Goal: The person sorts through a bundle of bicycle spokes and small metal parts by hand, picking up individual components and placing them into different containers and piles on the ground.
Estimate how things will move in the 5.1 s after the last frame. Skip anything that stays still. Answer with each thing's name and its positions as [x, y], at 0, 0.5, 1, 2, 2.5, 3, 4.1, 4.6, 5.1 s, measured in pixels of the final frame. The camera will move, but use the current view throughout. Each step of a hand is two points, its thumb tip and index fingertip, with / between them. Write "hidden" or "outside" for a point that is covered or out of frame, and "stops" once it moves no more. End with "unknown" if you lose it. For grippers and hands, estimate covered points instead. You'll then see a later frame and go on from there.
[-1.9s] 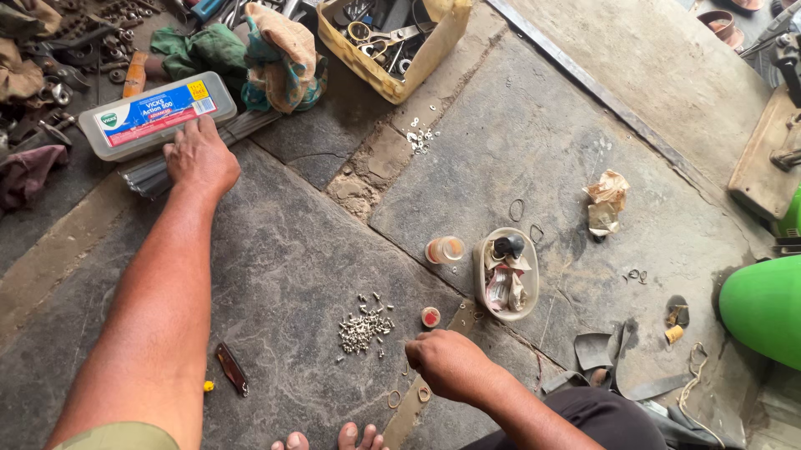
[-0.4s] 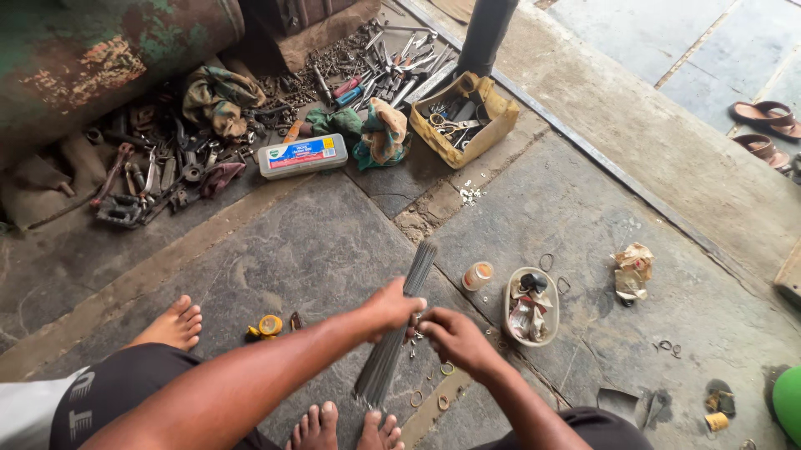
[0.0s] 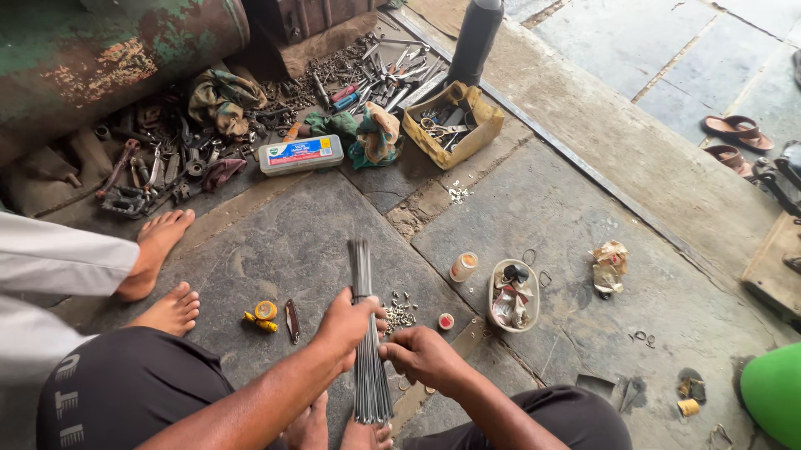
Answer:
bundle of metal bicycle spokes: [367, 333] [377, 325] [379, 323] [380, 322] [359, 341] [351, 336] stops
left hand: [376, 298]/[373, 297] [389, 301]/[386, 286] [391, 305]/[396, 291] [393, 313]/[395, 307] [391, 329]/[387, 330] [386, 317]/[382, 324] [386, 313]/[378, 326] [386, 312]/[367, 329] [389, 313]/[371, 332]
right hand: [380, 349]/[384, 364] [390, 338]/[398, 348] [393, 341]/[398, 345] [384, 327]/[381, 326] [454, 285]/[448, 273] [444, 280]/[437, 275] [438, 277]/[429, 281] [433, 278]/[425, 283] [419, 293]/[418, 299]

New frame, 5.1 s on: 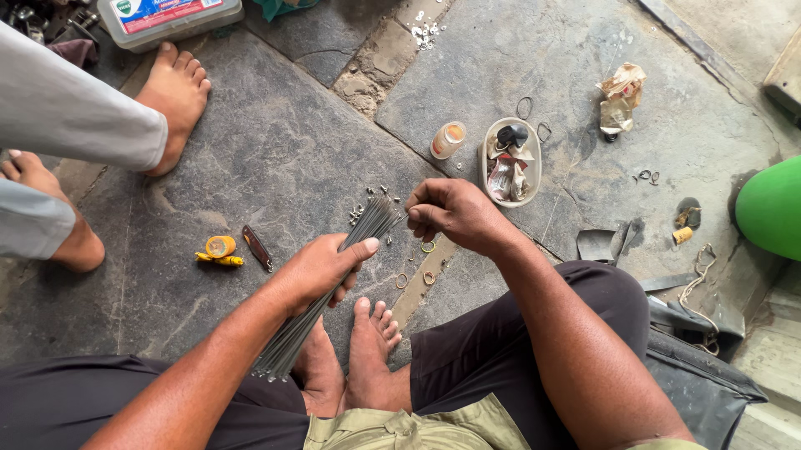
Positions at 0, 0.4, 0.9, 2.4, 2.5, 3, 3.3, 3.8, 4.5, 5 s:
single thin metal spoke: hidden [339, 277] [332, 282] [334, 288] [333, 289] [341, 298] [345, 296] [332, 299] stops
left hand: [376, 243]/[358, 268] [366, 239]/[361, 235] [366, 240]/[363, 237] [374, 250]/[370, 247] [374, 250]/[370, 248] [380, 262]/[376, 259] [381, 259]/[378, 254] [373, 258]/[369, 255] stops
right hand: [412, 207]/[411, 213] [429, 192]/[429, 200] [432, 185]/[419, 182] [437, 194]/[431, 195] [438, 196]/[433, 195] [434, 195]/[448, 219] [430, 187]/[456, 215] [427, 187]/[446, 214] [426, 193]/[414, 180] [426, 182]/[411, 184]

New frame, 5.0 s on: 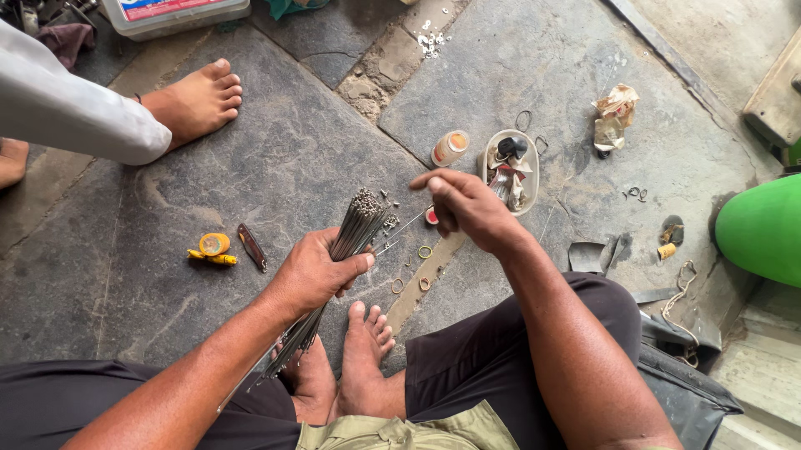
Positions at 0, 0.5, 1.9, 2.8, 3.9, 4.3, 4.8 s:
left hand: [372, 260]/[365, 257] [374, 261]/[367, 257] [372, 259]/[365, 256] [367, 253]/[363, 253] [367, 256]/[363, 254] [364, 253]/[358, 256] [363, 244]/[359, 246]
right hand: [431, 186]/[414, 186] [428, 198]/[411, 188] [421, 195]/[411, 194] [427, 190]/[416, 195] [426, 200]/[410, 181] [420, 195]/[409, 187] [401, 186]/[391, 195]

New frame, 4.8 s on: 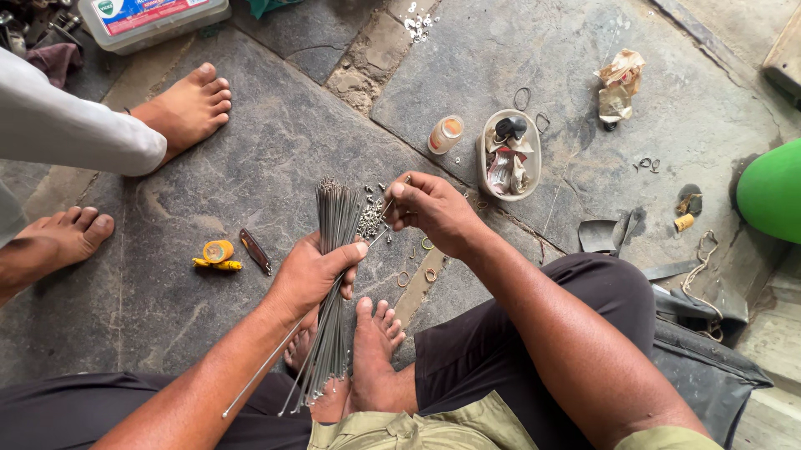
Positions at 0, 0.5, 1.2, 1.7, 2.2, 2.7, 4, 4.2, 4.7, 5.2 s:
bundle of metal bicycle spokes: [332, 288] [332, 281] [342, 294] [325, 285] [309, 275] [330, 269] [342, 279] stops
left hand: [363, 246]/[360, 248] [355, 240]/[354, 247] [375, 256]/[370, 253] [347, 241]/[339, 246] [339, 237]/[330, 241] [363, 241]/[356, 242] [382, 259]/[369, 261] [381, 262]/[370, 262] [383, 264]/[372, 264] [387, 266]/[377, 265]
right hand: [395, 185]/[387, 194] [400, 185]/[393, 192] [379, 212]/[379, 220] [409, 196]/[401, 199] [408, 203]/[406, 197] [412, 175]/[407, 169] [423, 224]/[417, 221] [422, 227]/[420, 231] [431, 214]/[417, 208] [414, 217]/[408, 217]

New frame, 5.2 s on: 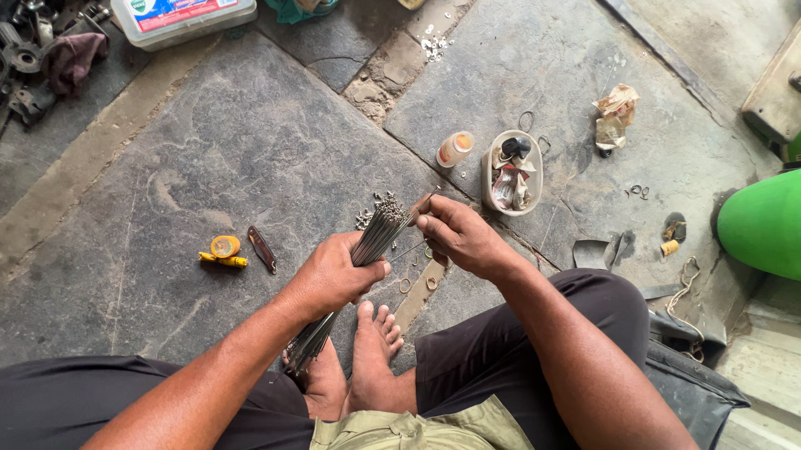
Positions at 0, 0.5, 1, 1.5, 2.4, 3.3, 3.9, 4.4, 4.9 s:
bundle of metal bicycle spokes: [344, 283] [343, 283] [341, 284] [341, 281] [336, 282] [337, 290] [344, 277] [323, 277] [322, 278]
left hand: [387, 267]/[377, 266] [384, 265]/[375, 266] [382, 264]/[373, 265] [381, 262]/[372, 263] [376, 260]/[365, 262] [381, 265]/[371, 264] [374, 244]/[367, 247] [354, 247]/[345, 252] [356, 247]/[347, 254]
right hand: [416, 222]/[409, 222] [423, 229]/[409, 213] [412, 220]/[402, 220] [415, 220]/[405, 208] [409, 227]/[397, 209] [404, 216]/[396, 220] [401, 211]/[406, 213] [416, 215]/[407, 212] [410, 218]/[411, 215]

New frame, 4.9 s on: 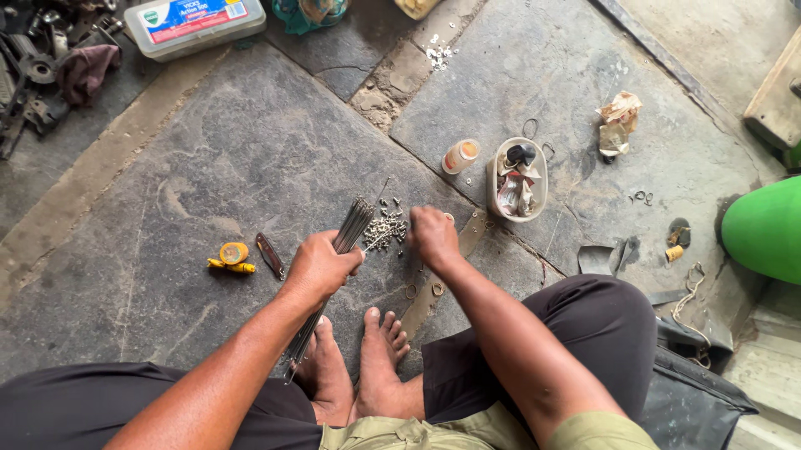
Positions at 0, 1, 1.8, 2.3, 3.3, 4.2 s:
bundle of metal bicycle spokes: [327, 283] [347, 277] stops
left hand: [361, 253]/[352, 259] [387, 254]/[379, 254] [384, 262]/[376, 260] stops
right hand: [414, 225]/[415, 222] [429, 218]/[421, 220] [421, 230]/[429, 243] [419, 230]/[434, 248] [416, 221]/[408, 225] [418, 220]/[420, 237]

